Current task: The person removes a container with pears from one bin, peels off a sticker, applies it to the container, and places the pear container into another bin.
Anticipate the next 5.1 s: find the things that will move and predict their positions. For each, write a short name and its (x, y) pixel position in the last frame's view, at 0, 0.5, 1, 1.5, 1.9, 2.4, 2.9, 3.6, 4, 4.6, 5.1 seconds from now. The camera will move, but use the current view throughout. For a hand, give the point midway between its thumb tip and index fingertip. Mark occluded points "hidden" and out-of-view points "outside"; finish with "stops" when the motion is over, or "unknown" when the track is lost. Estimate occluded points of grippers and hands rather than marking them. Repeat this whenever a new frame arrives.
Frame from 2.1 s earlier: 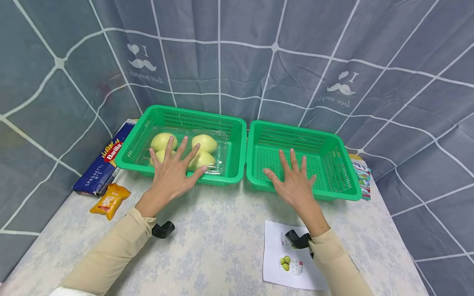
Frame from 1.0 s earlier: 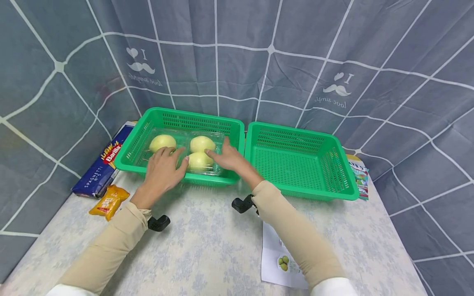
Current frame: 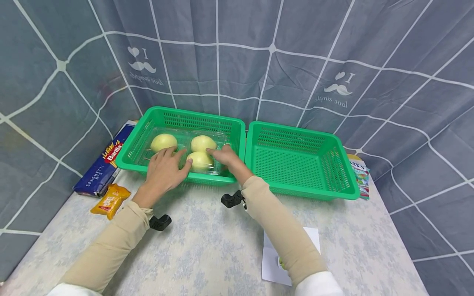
right hand: (215, 147) (214, 149) (214, 149) (210, 153) (213, 145) (218, 141) (209, 156) (211, 154) (212, 151) (216, 147) (213, 145)

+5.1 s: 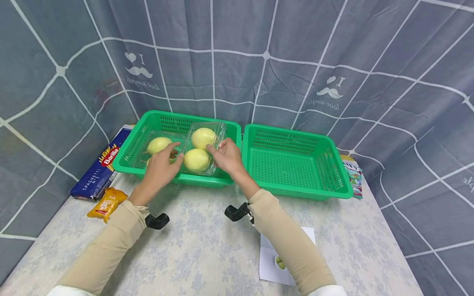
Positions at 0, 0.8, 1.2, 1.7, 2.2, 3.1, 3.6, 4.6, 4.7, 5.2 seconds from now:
clear plastic container with two pears: (201, 149) (200, 147) (200, 148) (198, 147) (199, 147) (203, 149) (207, 151) (204, 158) (204, 158) (203, 163)
right hand: (210, 147) (209, 147) (212, 146) (212, 145) (213, 146) (224, 148) (230, 150) (227, 158) stops

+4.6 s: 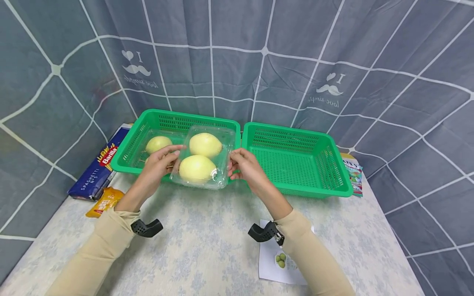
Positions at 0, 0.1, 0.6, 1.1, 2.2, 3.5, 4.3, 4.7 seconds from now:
clear plastic container with two pears: (203, 157) (203, 157) (202, 162) (201, 167) (207, 192) (209, 214) (211, 224) (211, 225)
left hand: (179, 148) (179, 149) (179, 153) (177, 158) (181, 182) (182, 203) (185, 213) (186, 215)
right hand: (226, 156) (226, 157) (227, 159) (228, 166) (237, 191) (237, 211) (236, 221) (234, 223)

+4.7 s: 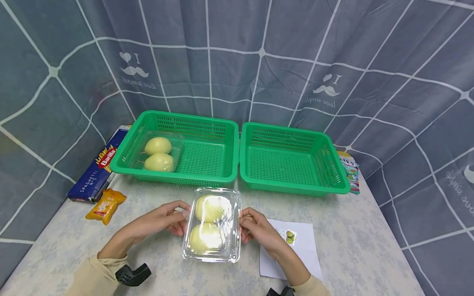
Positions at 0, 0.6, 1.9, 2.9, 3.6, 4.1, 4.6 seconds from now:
clear plastic container with two pears: (212, 224) (213, 223) (214, 224) (215, 222) (216, 215) stops
left hand: (187, 215) (188, 214) (190, 215) (190, 229) (192, 220) stops
right hand: (235, 222) (235, 220) (237, 221) (236, 237) (237, 227) (285, 230) (289, 237)

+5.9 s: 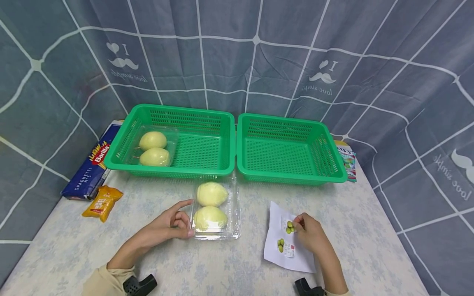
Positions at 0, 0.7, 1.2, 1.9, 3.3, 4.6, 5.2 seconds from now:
white sticker with pear picture: (288, 226) (279, 228) (275, 230) (273, 230) (273, 235) (263, 217) (215, 218)
white sticker backing sheet: (287, 239) (282, 242) (279, 244) (277, 244) (275, 249) (279, 244) (279, 244)
left hand: (190, 216) (190, 217) (191, 217) (190, 216) (190, 217) (182, 202) (216, 208)
right hand: (292, 225) (281, 225) (276, 232) (276, 232) (266, 238) (259, 216) (216, 218)

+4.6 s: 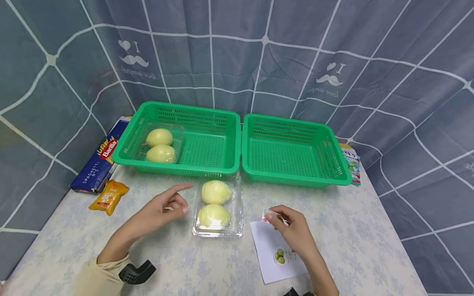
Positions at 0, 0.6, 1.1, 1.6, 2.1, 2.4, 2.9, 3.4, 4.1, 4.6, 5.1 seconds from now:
white sticker with pear picture: (267, 216) (220, 215) (219, 204) (222, 197) stops
left hand: (188, 198) (221, 205) (212, 202) (211, 197) (208, 189) (208, 189) (207, 190) (205, 185) (213, 206) (213, 203) (197, 196)
right hand: (263, 216) (220, 216) (226, 205) (233, 199) (232, 199) (230, 200) (228, 200) (238, 192) (224, 208) (222, 210) (239, 198)

